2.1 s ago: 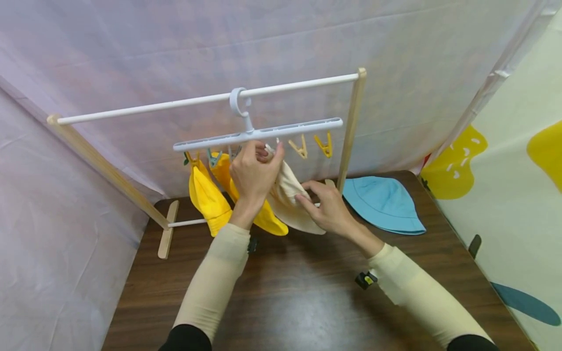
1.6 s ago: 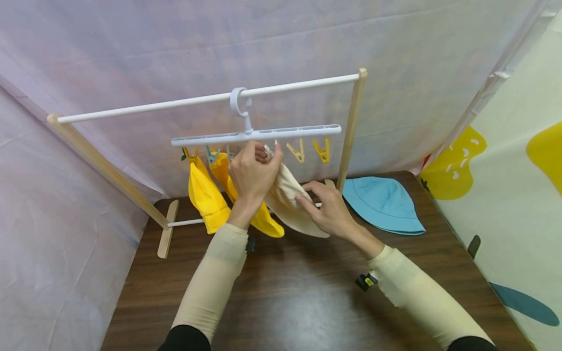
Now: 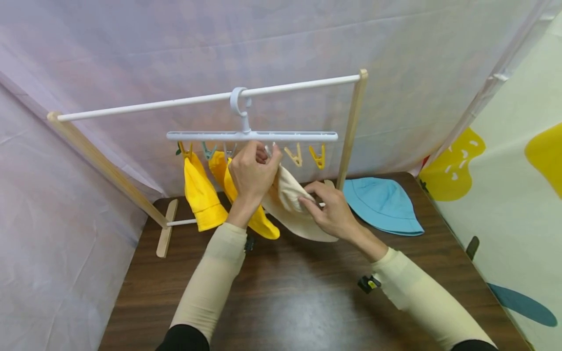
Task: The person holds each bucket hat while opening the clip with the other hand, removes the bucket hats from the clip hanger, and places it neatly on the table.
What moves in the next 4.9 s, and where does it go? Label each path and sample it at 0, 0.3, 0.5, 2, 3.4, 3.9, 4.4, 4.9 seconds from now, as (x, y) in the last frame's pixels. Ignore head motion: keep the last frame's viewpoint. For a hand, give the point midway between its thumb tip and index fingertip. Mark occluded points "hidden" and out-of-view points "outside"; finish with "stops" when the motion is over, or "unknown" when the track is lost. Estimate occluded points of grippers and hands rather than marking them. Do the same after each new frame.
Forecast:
beige bucket hat: (294, 208) (298, 212) (299, 214) (304, 217) (310, 218) (312, 220) (316, 222) (321, 224)
pale blue clip hanger: (250, 136) (250, 135) (250, 135) (256, 134) (264, 126) stops
left hand: (279, 150) (279, 150) (279, 150) (282, 148) (280, 146) (269, 146) (255, 147) (247, 146)
right hand: (308, 198) (310, 201) (311, 202) (317, 204) (320, 206) (323, 206) (328, 209) (335, 213)

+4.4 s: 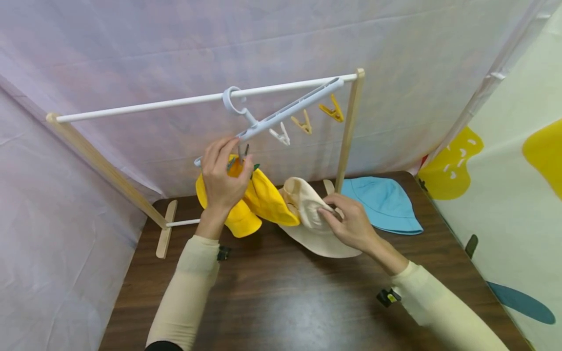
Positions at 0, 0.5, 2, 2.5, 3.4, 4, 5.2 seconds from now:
beige bucket hat: (314, 221) (320, 223) (334, 242) (341, 241) (344, 245) (338, 245) (335, 244)
left hand: (254, 147) (245, 146) (240, 146) stops
right hand: (326, 208) (333, 212) (350, 231) (360, 231) (370, 231) (363, 231) (365, 233)

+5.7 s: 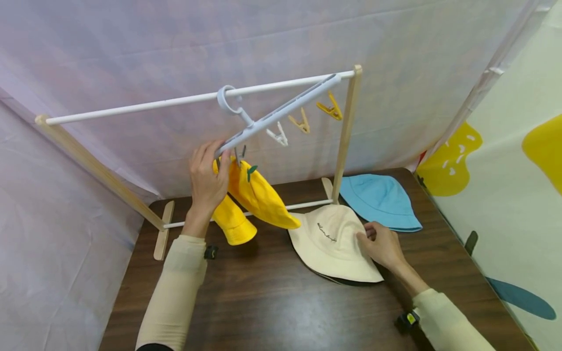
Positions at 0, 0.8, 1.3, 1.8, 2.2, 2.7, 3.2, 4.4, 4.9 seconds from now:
right hand: (366, 229) (366, 226) (365, 224) (365, 224) (363, 221) (358, 219) (352, 216) (331, 200) (325, 190)

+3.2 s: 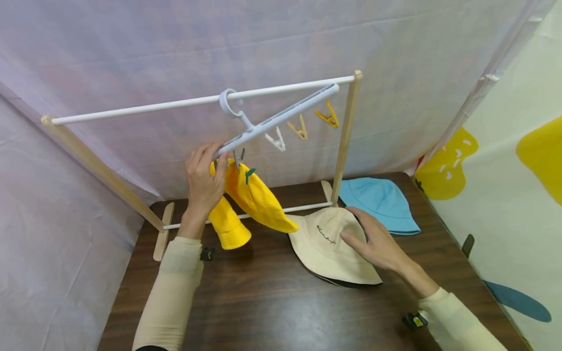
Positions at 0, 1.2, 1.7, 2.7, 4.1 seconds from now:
right hand: (351, 218) (330, 202) (324, 192) (307, 157) (286, 129)

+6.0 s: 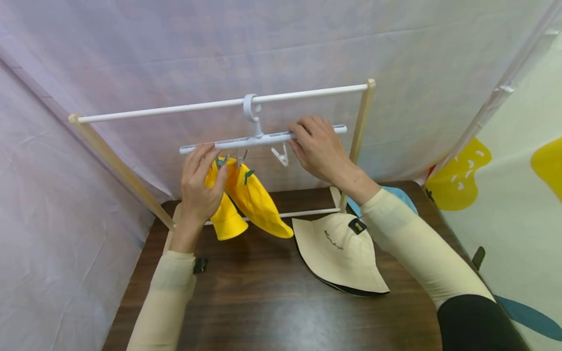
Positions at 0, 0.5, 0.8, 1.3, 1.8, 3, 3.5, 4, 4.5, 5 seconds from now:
left hand: (232, 158) (236, 170) (240, 180) (247, 193) (253, 196) (270, 201) (268, 201) stops

